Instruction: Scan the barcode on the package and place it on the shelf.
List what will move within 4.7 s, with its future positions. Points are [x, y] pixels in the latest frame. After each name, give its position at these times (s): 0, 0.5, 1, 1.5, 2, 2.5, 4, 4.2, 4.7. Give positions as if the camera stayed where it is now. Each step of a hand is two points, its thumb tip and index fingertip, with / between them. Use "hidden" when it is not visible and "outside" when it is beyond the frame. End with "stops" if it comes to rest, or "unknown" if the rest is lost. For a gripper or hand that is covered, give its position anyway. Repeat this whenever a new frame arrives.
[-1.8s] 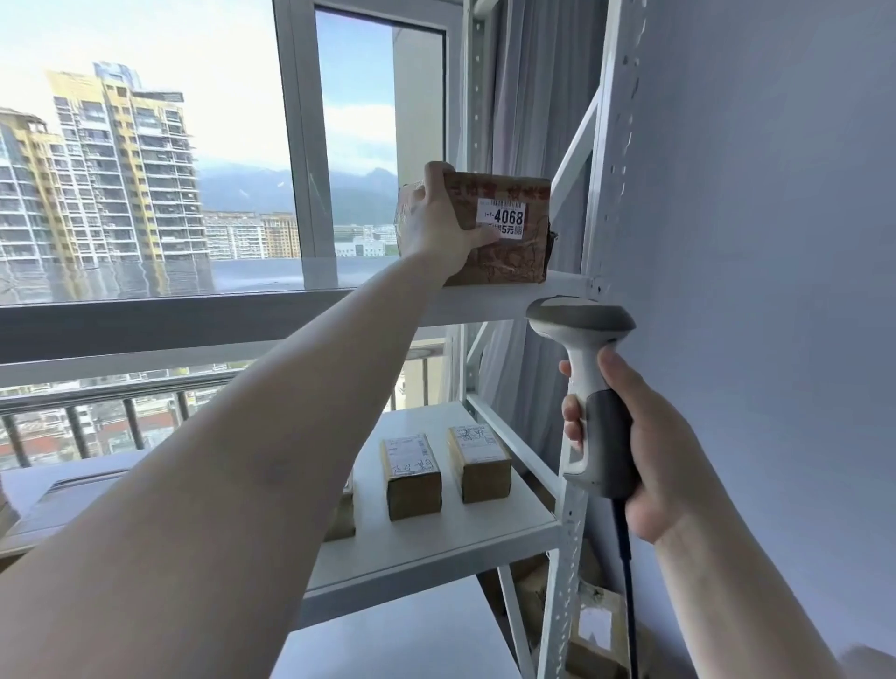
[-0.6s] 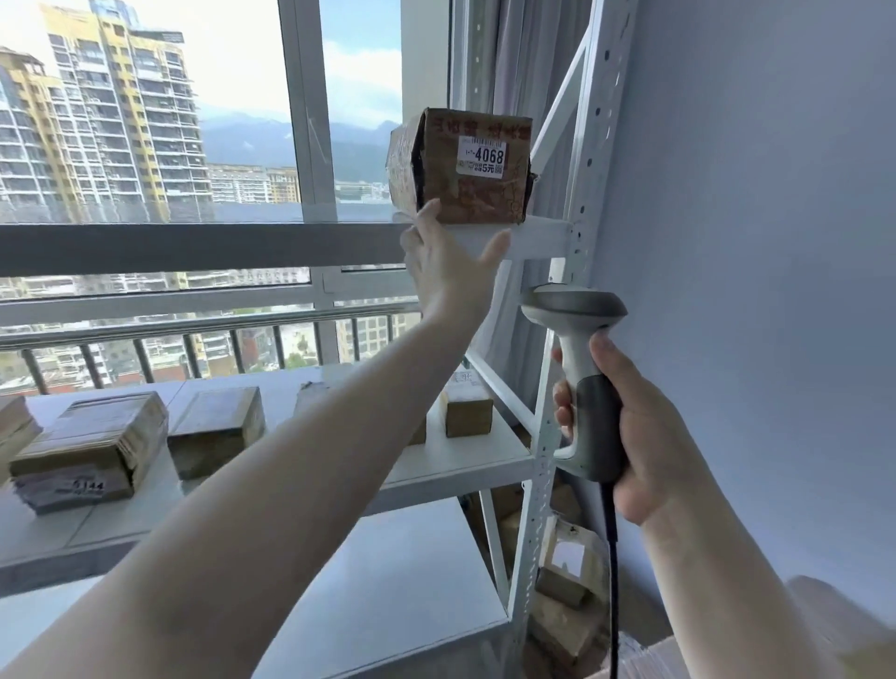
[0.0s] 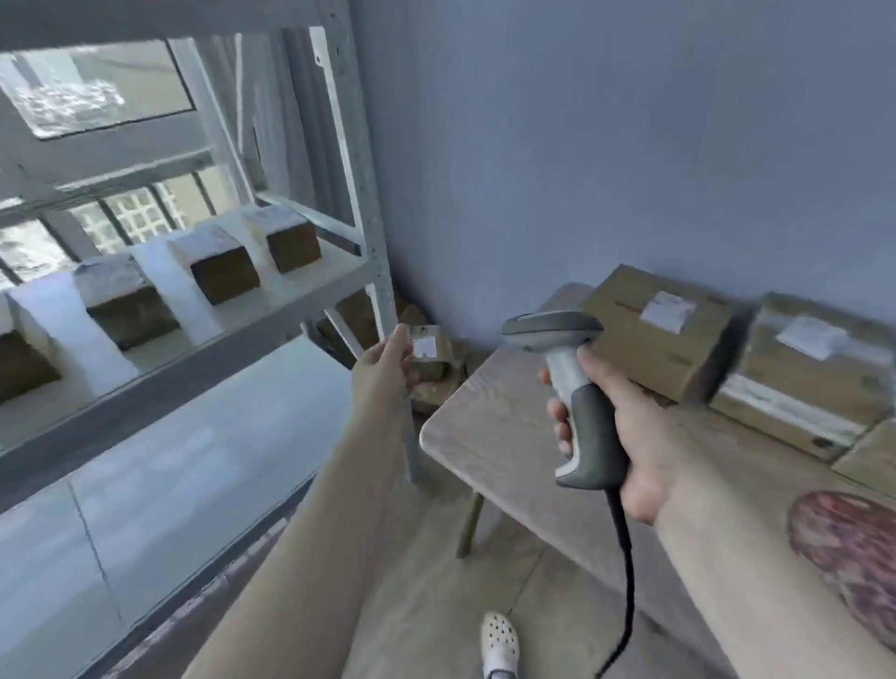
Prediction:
gray and white barcode scanner: [577, 396] outside outside outside outside outside outside outside outside
left hand: [405, 330]/[413, 345] [693, 433]/[675, 443] outside outside outside outside outside outside outside
right hand: [571, 347]/[537, 378] outside outside outside outside outside outside outside outside

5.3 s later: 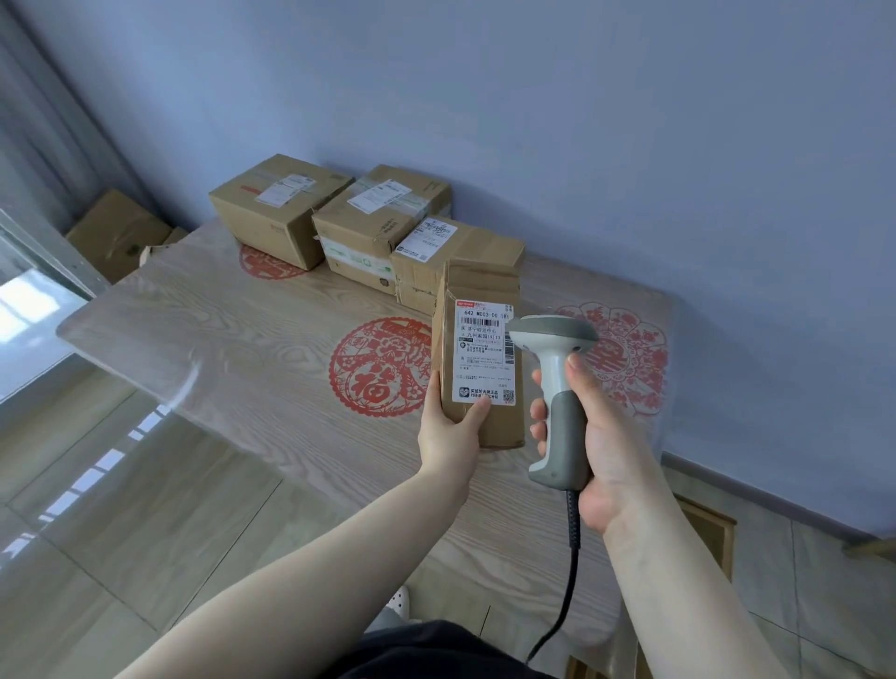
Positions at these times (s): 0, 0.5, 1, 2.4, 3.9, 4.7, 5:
gray and white barcode scanner: [559, 399] [397, 413] [30, 445] outside outside outside outside
narrow cardboard box labeled 6085: [479, 354] [262, 378] outside outside outside outside outside
left hand: [489, 398]/[447, 368] [280, 416]/[256, 399] outside outside unknown
right hand: [568, 352]/[528, 373] [389, 370]/[373, 399] outside/[8, 442] outside outside outside outside

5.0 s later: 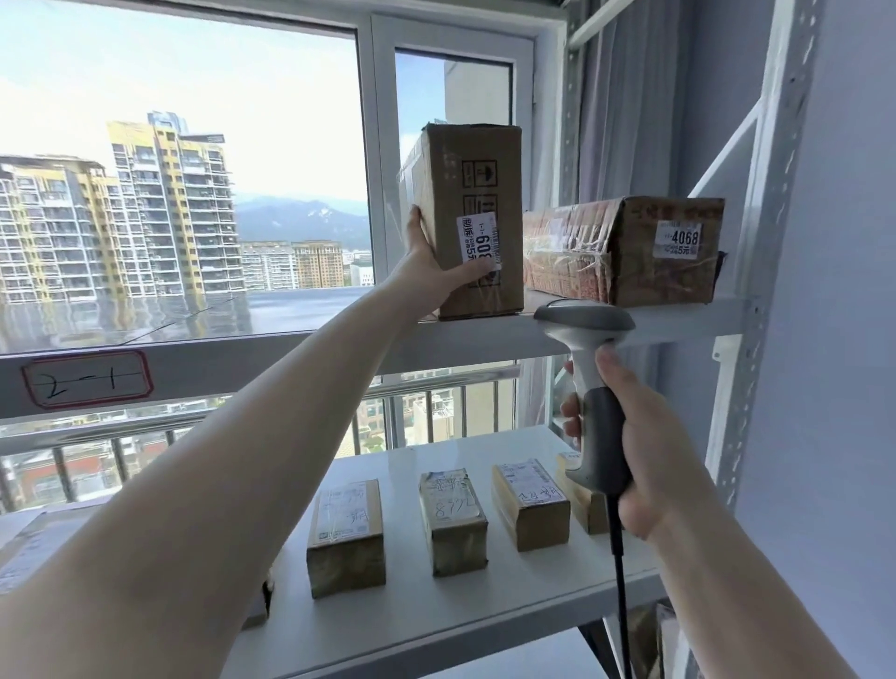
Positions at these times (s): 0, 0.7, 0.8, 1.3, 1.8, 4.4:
gray and white barcode scanner: [594, 393] [601, 392] [603, 394] [639, 435] outside hidden
left hand: [488, 261]/[412, 209] [492, 257]/[420, 210] [496, 256]/[421, 211] [476, 318]/[455, 302] [509, 547]/[515, 547] unknown
right hand: [597, 346]/[568, 382] [605, 343]/[578, 378] [607, 345]/[579, 379] [647, 385]/[603, 411] [735, 659]/outside unknown

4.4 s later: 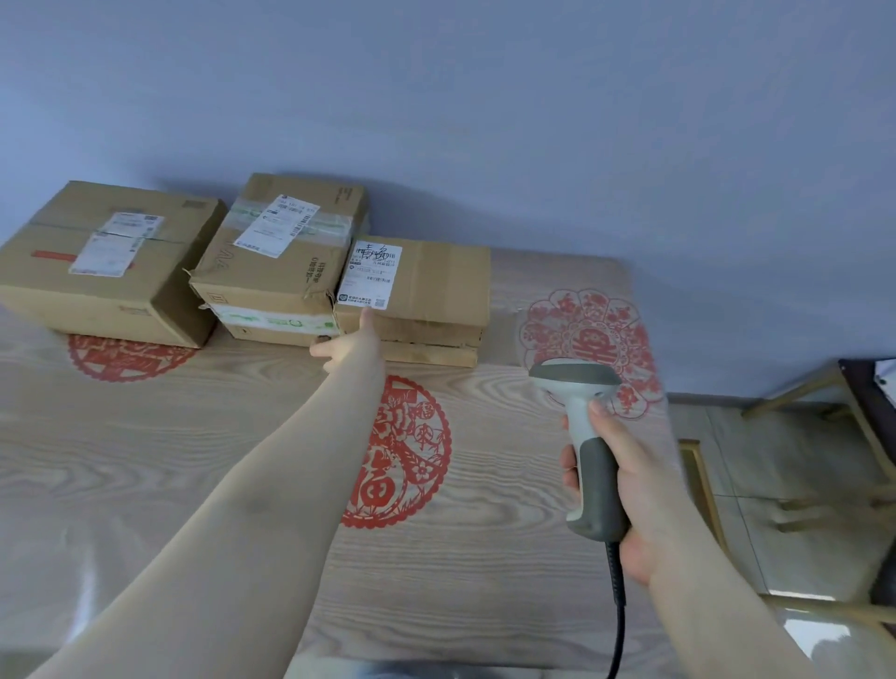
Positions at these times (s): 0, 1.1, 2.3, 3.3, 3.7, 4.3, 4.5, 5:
gray and white barcode scanner: [588, 445] [636, 438] [598, 449] [544, 554] outside outside hidden hidden
cardboard box with handwritten label: [414, 300] [465, 322] [573, 428] outside outside hidden hidden hidden
left hand: [312, 337]/[314, 314] [426, 329]/[401, 343] [488, 417]/[442, 393] [364, 568]/[327, 553] outside unknown
right hand: [588, 400]/[557, 421] [638, 397]/[595, 414] [592, 401]/[549, 432] [526, 505]/[503, 540] outside unknown

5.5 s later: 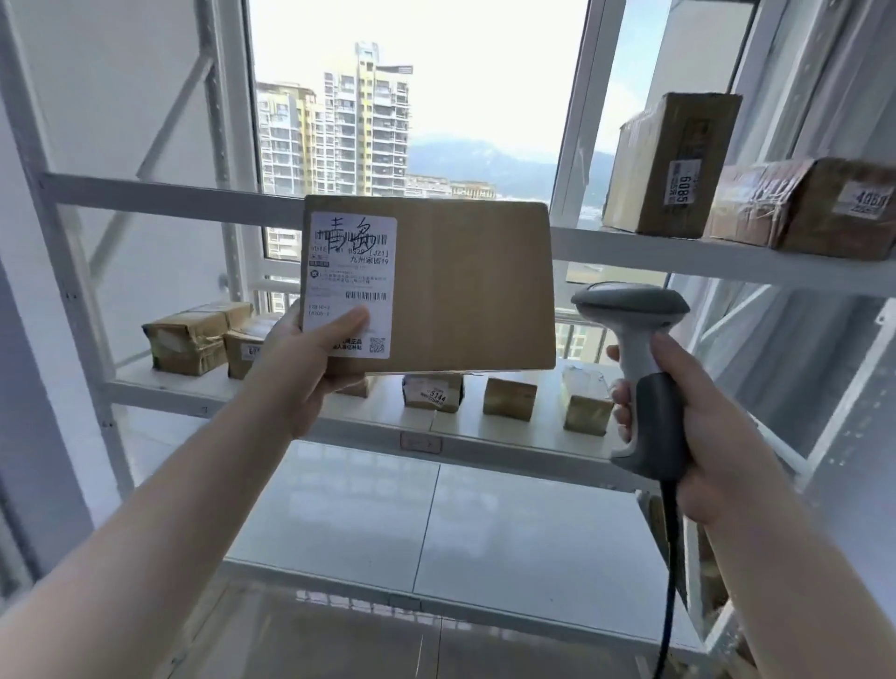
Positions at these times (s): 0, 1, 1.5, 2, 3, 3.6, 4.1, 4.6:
gray and white barcode scanner: [645, 378] [614, 210] [590, 222] [595, 247] [600, 255] [595, 258] [584, 361] outside
cardboard box with handwritten label: [428, 284] [476, 162] [491, 167] [505, 170] [520, 172] [520, 170] [512, 171] hidden
left hand: [364, 314]/[355, 298] [448, 124]/[413, 146] [477, 154]/[428, 168] [489, 174]/[435, 155] [508, 178]/[455, 162] [503, 182]/[438, 156] [502, 317]/[497, 321] [590, 537]/[591, 554]
right hand: [654, 328]/[605, 354] [617, 163]/[590, 199] [590, 182]/[571, 211] [598, 208]/[576, 236] [604, 218]/[583, 244] [598, 221]/[577, 247] [584, 326]/[563, 351] [768, 666]/[718, 675]

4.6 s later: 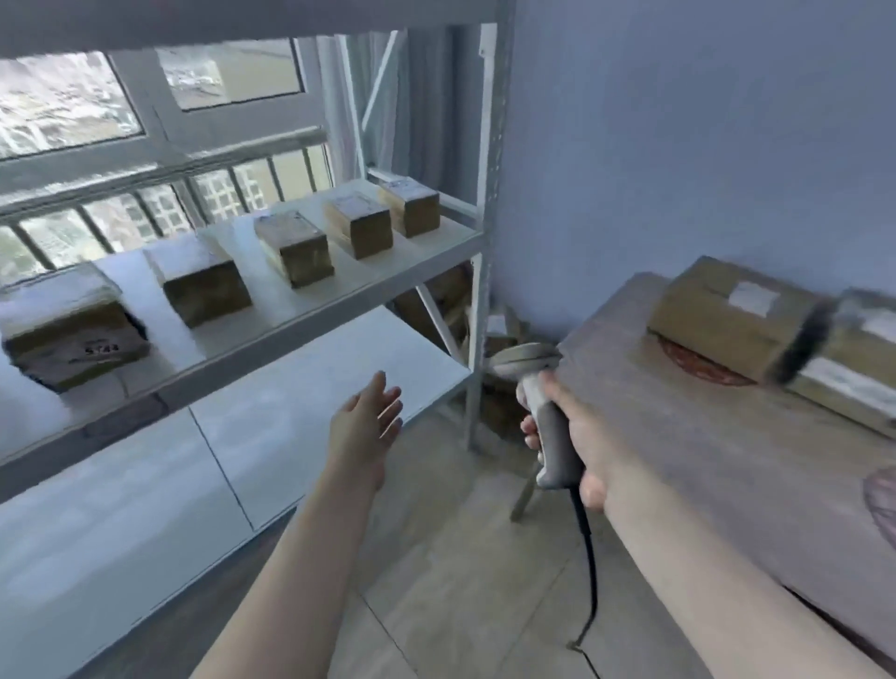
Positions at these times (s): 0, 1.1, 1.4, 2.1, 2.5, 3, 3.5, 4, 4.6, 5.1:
gray and white barcode scanner: [542, 413] outside outside outside outside outside outside outside outside outside
cardboard box with white and green tape: [847, 361] [847, 361] [847, 361] [894, 376] outside outside outside outside outside outside
left hand: [384, 376]/[391, 387] outside outside/[889, 393] outside outside outside outside outside outside outside
right hand: [537, 371]/[514, 401] outside outside outside outside outside outside outside outside outside

